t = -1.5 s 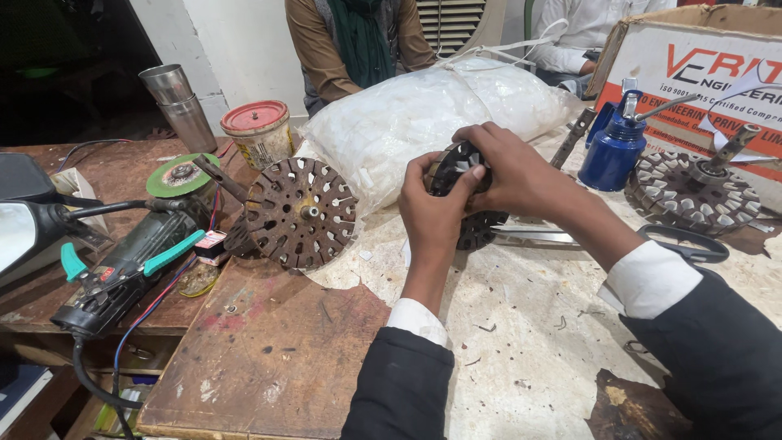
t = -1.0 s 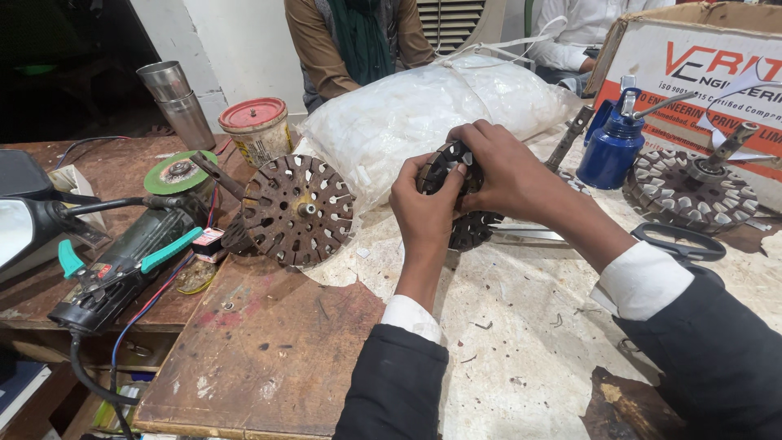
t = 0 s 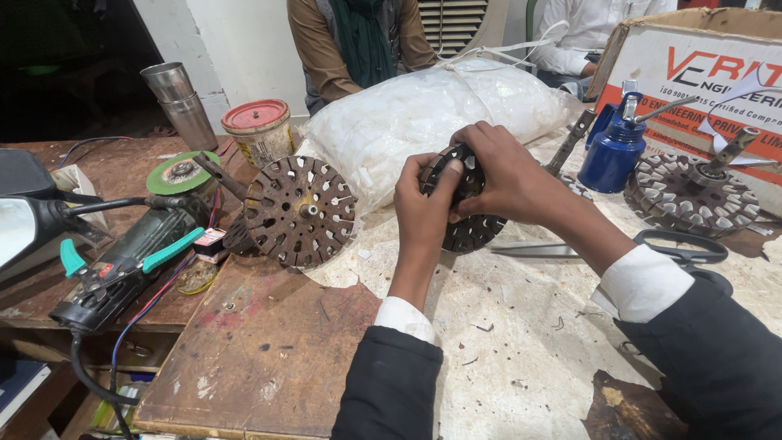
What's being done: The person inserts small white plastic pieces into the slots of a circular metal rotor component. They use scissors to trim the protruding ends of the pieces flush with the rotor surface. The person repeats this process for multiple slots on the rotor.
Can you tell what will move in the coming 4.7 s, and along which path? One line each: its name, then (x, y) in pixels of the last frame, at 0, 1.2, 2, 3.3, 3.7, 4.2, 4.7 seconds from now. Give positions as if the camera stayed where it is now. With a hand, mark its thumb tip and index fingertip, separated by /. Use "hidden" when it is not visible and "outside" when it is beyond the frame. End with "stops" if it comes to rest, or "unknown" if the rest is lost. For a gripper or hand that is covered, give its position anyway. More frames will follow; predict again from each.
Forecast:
large black-handled scissors: (629, 249) (629, 249) (629, 249) (631, 221) (608, 240) (604, 222) (649, 186)
left hand: (455, 166)/(446, 163) (430, 164)/(447, 184) (445, 164)/(441, 183) (418, 155)/(431, 168) (421, 155)/(428, 176) (422, 155)/(433, 175) (436, 155)/(447, 152)
right hand: (457, 217)/(457, 145) (462, 164)/(449, 149) (519, 218)/(510, 170) (513, 237)/(512, 234) (492, 245)/(482, 222) (482, 209)/(478, 199) (503, 187)/(486, 146)

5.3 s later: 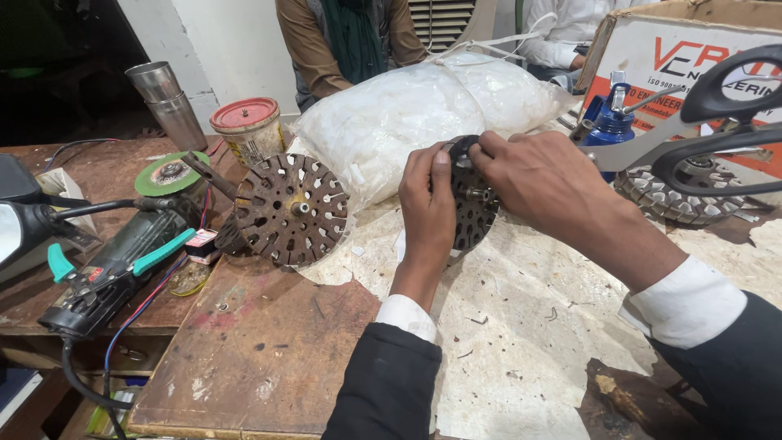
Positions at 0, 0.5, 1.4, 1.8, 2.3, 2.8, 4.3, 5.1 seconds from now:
black slotted metal rotor: (468, 193) (471, 192) (477, 193) (479, 194) (473, 193) (473, 193) (488, 195) (482, 194)
large black-handled scissors: (660, 144) (647, 173) (680, 214) (669, 197) (667, 180) (657, 150) (697, 219) (669, 186)
left hand: (441, 152)/(453, 147) (446, 151)/(455, 145) (455, 153)/(465, 149) (456, 152)/(462, 161) (450, 149)/(455, 169) (445, 150)/(452, 167) (471, 154)/(474, 171) (463, 152)/(470, 162)
right hand: (499, 173)/(481, 146) (495, 180)/(492, 174) (487, 177)/(495, 186) (491, 183)/(499, 171) (500, 184)/(499, 178) (492, 172)/(485, 162) (500, 174)/(505, 188) (503, 179)/(504, 175)

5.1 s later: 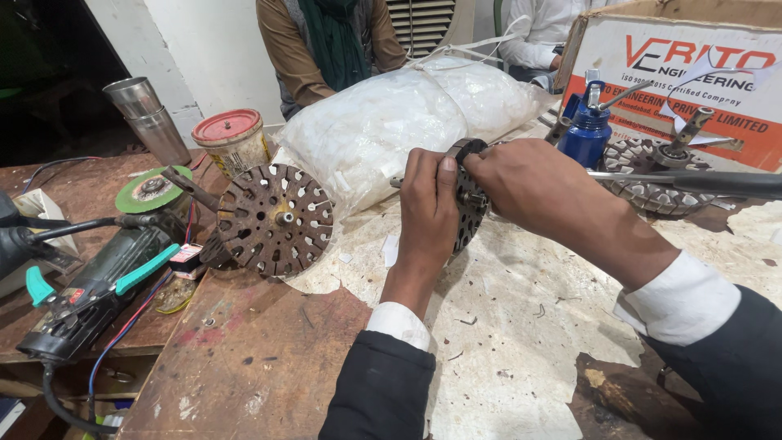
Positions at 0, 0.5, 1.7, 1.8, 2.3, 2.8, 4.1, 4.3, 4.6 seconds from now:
black slotted metal rotor: (468, 196) (469, 197) (470, 196) (470, 196) (466, 195) (448, 199) (454, 201) stops
large black-handled scissors: (648, 178) (648, 179) (649, 186) (646, 188) (619, 220) (622, 237) stops
left hand: (447, 155)/(454, 164) (447, 155)/(456, 162) (450, 156)/(457, 167) (449, 156)/(457, 169) (469, 168)/(448, 166) (437, 169)/(429, 172) (435, 163)/(428, 181) (433, 161)/(433, 175) (409, 151)/(430, 170)
right hand: (488, 179)/(488, 176) (495, 184)/(488, 173) (494, 180)/(476, 167) (491, 178)/(476, 169) (512, 196)/(512, 207) (474, 207)/(477, 201) (451, 186)/(449, 133) (454, 185)/(454, 146) (453, 200)/(445, 167)

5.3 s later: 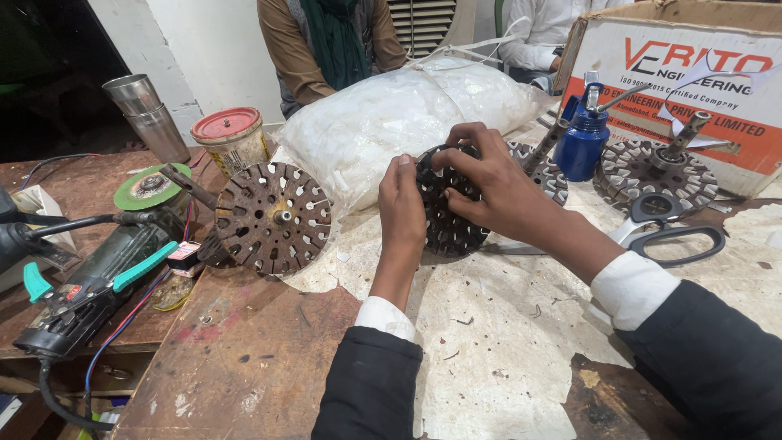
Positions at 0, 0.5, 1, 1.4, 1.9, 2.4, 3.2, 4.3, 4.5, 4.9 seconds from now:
black slotted metal rotor: (452, 199) (452, 198) (465, 187) stops
small white plastic piece: hidden hidden hidden hidden (398, 176) (436, 161) (449, 161) (471, 147) (462, 144) (451, 150)
left hand: (404, 156)/(423, 172) (400, 151)/(422, 169) (401, 195)/(398, 192) (413, 224)/(407, 216) (399, 174)/(400, 177) (444, 165)/(442, 151) (448, 163)/(448, 156) (401, 186)/(402, 194) (430, 148)/(442, 171) (454, 164)/(451, 162)
right hand: (448, 200)/(437, 166) (439, 206)/(456, 125) (449, 187)/(485, 123) (452, 183)/(490, 123) (453, 184)/(493, 112) (449, 169)/(449, 159) (451, 170)/(455, 162) (479, 145)/(483, 138) (476, 159)/(481, 153) (461, 172)/(459, 154)

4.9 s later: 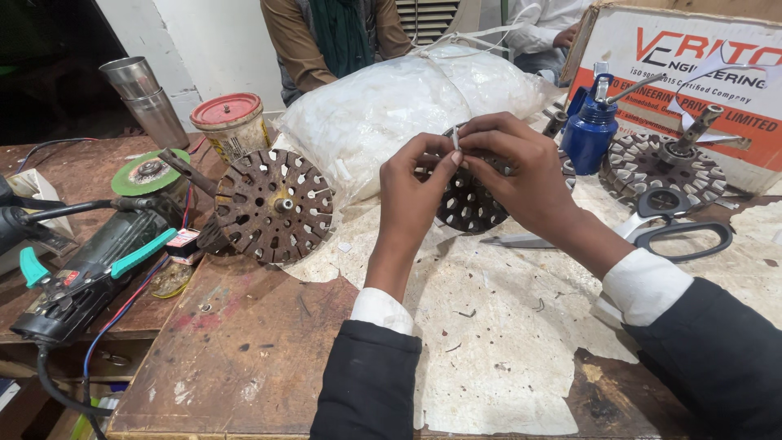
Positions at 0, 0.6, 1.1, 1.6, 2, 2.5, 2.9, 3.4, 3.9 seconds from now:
small white plastic piece: (456, 141) (458, 143) (457, 149) (455, 152) (455, 157) (455, 163) (454, 164) (480, 149) (473, 151)
left hand: (458, 155)/(455, 153) (449, 151)/(451, 145) (451, 154)/(447, 141) (448, 153)/(454, 152) (447, 157)/(449, 160) (448, 163)/(448, 166) (444, 170)/(453, 167) (441, 157)/(444, 139) (452, 162)/(454, 139)
right hand: (465, 163)/(464, 145) (465, 154)/(463, 135) (471, 148)/(463, 133) (467, 154)/(461, 146) (467, 163)/(464, 157) (467, 179)/(455, 151) (472, 193)/(461, 170) (485, 157)/(484, 140) (478, 164)/(478, 150)

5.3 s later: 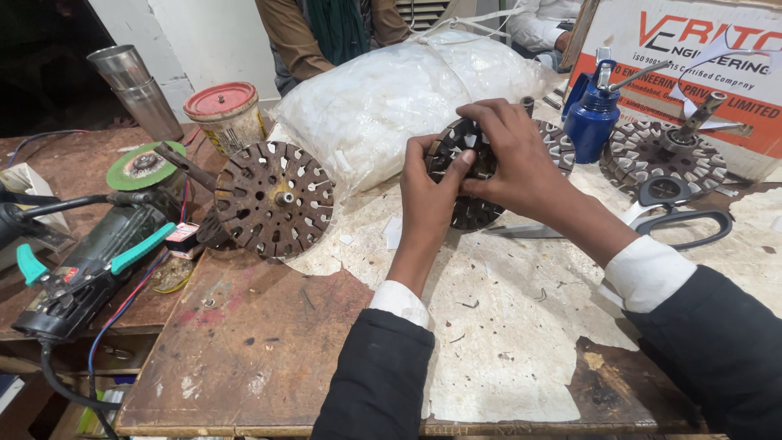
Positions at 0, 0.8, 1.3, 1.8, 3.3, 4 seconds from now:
black slotted metal rotor: (467, 174) (461, 175) (474, 156) (489, 163) (484, 166) (469, 180)
small white plastic piece: (392, 232) (392, 232) (392, 232) (392, 232) (423, 236) (459, 156)
left hand: (470, 153)/(448, 144) (447, 138)/(444, 144) (369, 141)/(381, 142) (424, 140)/(434, 133) (405, 139)/(416, 138) (448, 160)/(446, 144)
right hand: (459, 185)/(458, 107) (444, 194)/(448, 108) (442, 213)/(426, 189) (441, 215)/(436, 199) (426, 244)/(427, 232) (465, 168)/(464, 150)

